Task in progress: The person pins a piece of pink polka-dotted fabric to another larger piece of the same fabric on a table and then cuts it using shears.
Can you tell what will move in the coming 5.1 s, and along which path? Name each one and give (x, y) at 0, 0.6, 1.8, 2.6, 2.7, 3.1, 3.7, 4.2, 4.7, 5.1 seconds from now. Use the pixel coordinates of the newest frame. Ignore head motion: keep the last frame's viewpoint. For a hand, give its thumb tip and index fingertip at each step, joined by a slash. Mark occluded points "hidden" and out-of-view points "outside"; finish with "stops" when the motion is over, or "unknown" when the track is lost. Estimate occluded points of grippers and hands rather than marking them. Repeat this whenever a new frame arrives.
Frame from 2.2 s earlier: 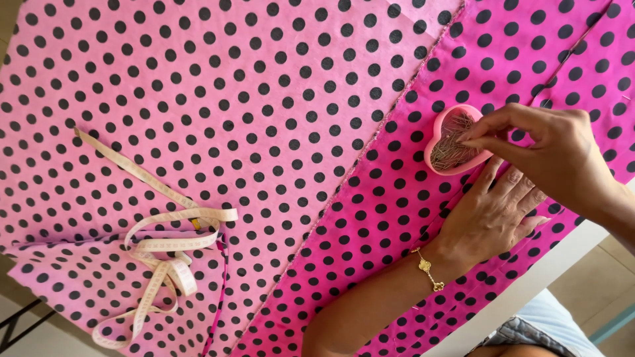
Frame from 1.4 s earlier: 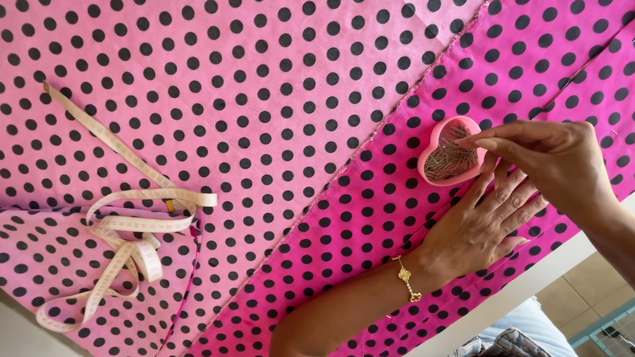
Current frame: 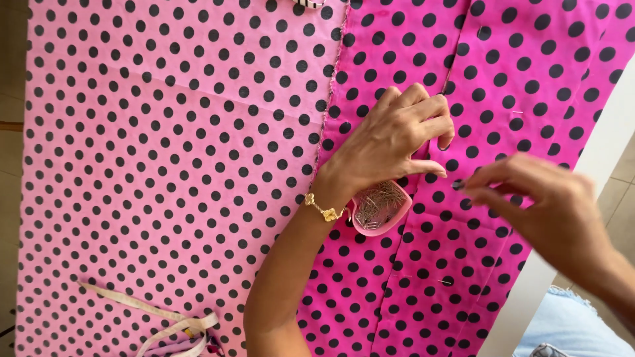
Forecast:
silver straight pin: (459, 185) (443, 184) (432, 190) (435, 190) (437, 190) (432, 190) (428, 178) stops
left hand: (438, 175)/(442, 140) (435, 178)/(435, 131) (428, 183)/(435, 134) (424, 179)/(433, 135) (424, 180)/(435, 133) (426, 180)/(439, 126) (434, 171)/(438, 131) (444, 139)/(446, 119) (447, 141)/(440, 125) (446, 144)/(444, 121)
right hand: (474, 191)/(473, 180) (453, 198)/(468, 197) (444, 199)/(445, 186) (447, 188)/(448, 183) (448, 186)/(451, 181) (441, 189)/(448, 183) (449, 210)/(450, 193) (388, 209)/(393, 174) (379, 214)/(380, 200) (400, 202)/(398, 185)

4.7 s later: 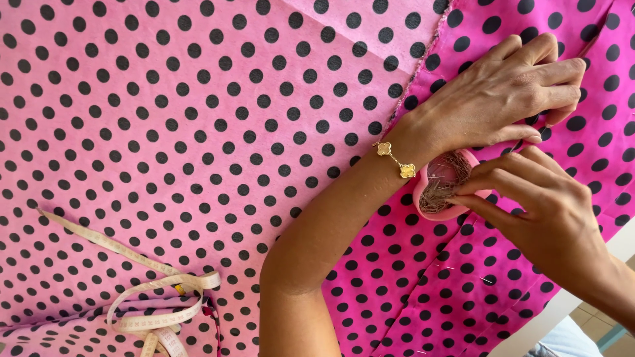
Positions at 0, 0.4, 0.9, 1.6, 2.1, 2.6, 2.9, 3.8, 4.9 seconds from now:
silver straight pin: hidden (454, 181) (607, 133) outside (605, 62) (599, 67) (591, 69) (596, 69) (600, 61)
left hand: (536, 135)/(547, 114) (533, 137)/(553, 111) (545, 127)/(566, 106) (572, 110)/(615, 78) (566, 108)/(614, 53) (566, 107)/(609, 49) (570, 108)/(609, 48) (563, 113)/(605, 52) (576, 95)/(597, 52)
right hand: (454, 203)/(462, 188) (479, 194)/(483, 174) (631, 148)/outside outside (628, 83)/(624, 63) (618, 87)/(624, 72) (600, 82)/(618, 88) (614, 71)/(619, 64) (621, 64)/(617, 52)

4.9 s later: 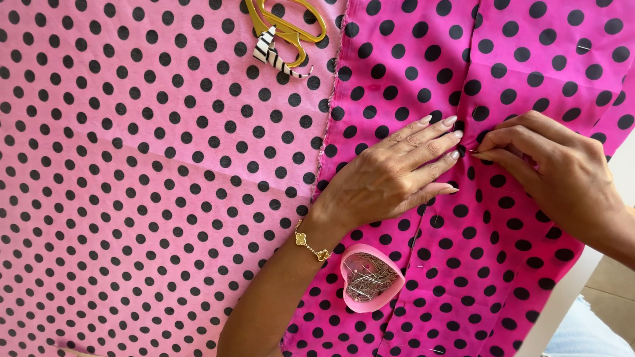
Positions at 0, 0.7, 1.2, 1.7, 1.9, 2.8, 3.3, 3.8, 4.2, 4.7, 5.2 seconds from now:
silver straight pin: (470, 152) (473, 151) (485, 159) hidden hidden hidden hidden hidden hidden hidden hidden
silver straight pin: hidden hidden hidden hidden hidden (379, 277) (462, 215) (584, 125) (564, 64) (543, 1) (525, 9)
left hand: (452, 190)/(458, 152) (448, 182)/(458, 148) (447, 179)/(460, 148) (463, 183)/(482, 144) (470, 183)/(483, 143) (472, 179)/(487, 143) (478, 182)/(489, 145) (581, 139)/(579, 126) (516, 128)/(557, 67) (517, 44)/outside (508, 43)/outside
right hand: (487, 154)/(482, 143) (488, 155)/(481, 142) (500, 158)/(496, 146) (424, 277)/(408, 258) (379, 298)/(375, 266) (388, 280)/(389, 269) (514, 181)/(527, 166) (595, 134)/(597, 117) (628, 70)/(628, 17) (564, 11)/(567, 2) (545, 10)/(549, 7)

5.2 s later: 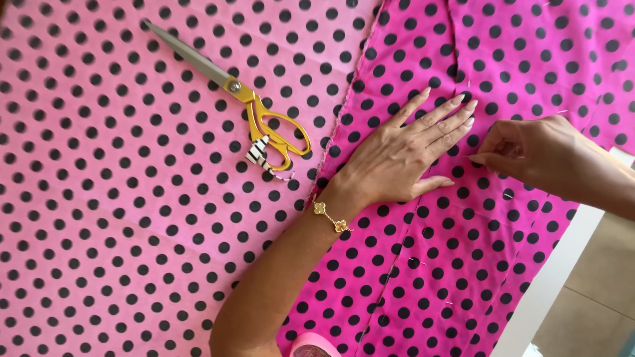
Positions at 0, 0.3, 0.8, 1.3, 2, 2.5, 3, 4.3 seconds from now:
pink heart-shaped pin box: (315, 350) (315, 350) (315, 350) (315, 350) (315, 350) (315, 350) (355, 321) (567, 37)
silver straight pin: (467, 158) (463, 163) (464, 165) (462, 170) (399, 222) hidden hidden hidden
left hand: (453, 183)/(474, 120) (449, 186)/(471, 123) (453, 187)/(473, 122) (432, 198)/(447, 164) (378, 241)/(381, 216) (418, 149)/(400, 145) unknown
right hand: (480, 164)/(484, 160) (475, 172)/(481, 163) (478, 169)/(473, 155) (470, 173)/(468, 165) (413, 217)/(399, 196) (473, 300)/(458, 285) (372, 350)/(348, 298) (549, 91)/(542, 66)

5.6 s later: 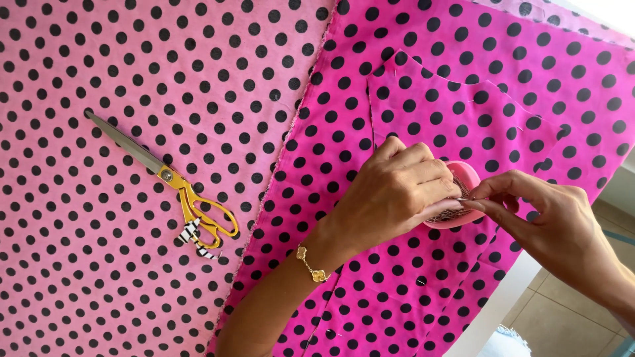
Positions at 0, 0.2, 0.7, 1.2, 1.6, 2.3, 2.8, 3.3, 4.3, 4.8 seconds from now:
silver straight pin: (460, 199) (460, 203) (465, 198) (466, 202) (475, 199) (471, 199) (465, 146) (390, 110) (393, 115) (392, 117)
left hand: (454, 198)/(456, 184) (454, 190)/(453, 185) (456, 193)/(454, 185) (456, 195)/(459, 192) (452, 199)/(450, 192) (464, 204)/(459, 194) (391, 140)/(411, 136) (379, 128)/(385, 88) (384, 128)/(386, 89) (384, 137)/(382, 119)
right hand: (473, 214)/(473, 199) (472, 215)/(473, 200) (476, 209)/(478, 196) (477, 214)/(474, 203) (484, 205)/(477, 195) (477, 206)/(478, 196) (472, 146)/(472, 143) (404, 114)/(410, 108) stops

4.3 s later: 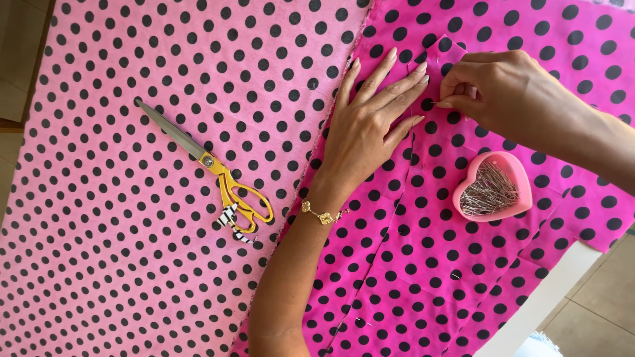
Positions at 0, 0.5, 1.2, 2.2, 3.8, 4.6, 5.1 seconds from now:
silver straight pin: hidden hidden hidden (484, 196) hidden outside outside
left hand: (424, 117)/(429, 77) (424, 126)/(423, 108) (426, 120)/(429, 98) (428, 127)/(446, 93) (462, 304)/(414, 310) outside outside
right hand: (446, 103)/(450, 99) (444, 104)/(449, 96) (485, 108)/(495, 89) (499, 206)/(498, 191) unknown

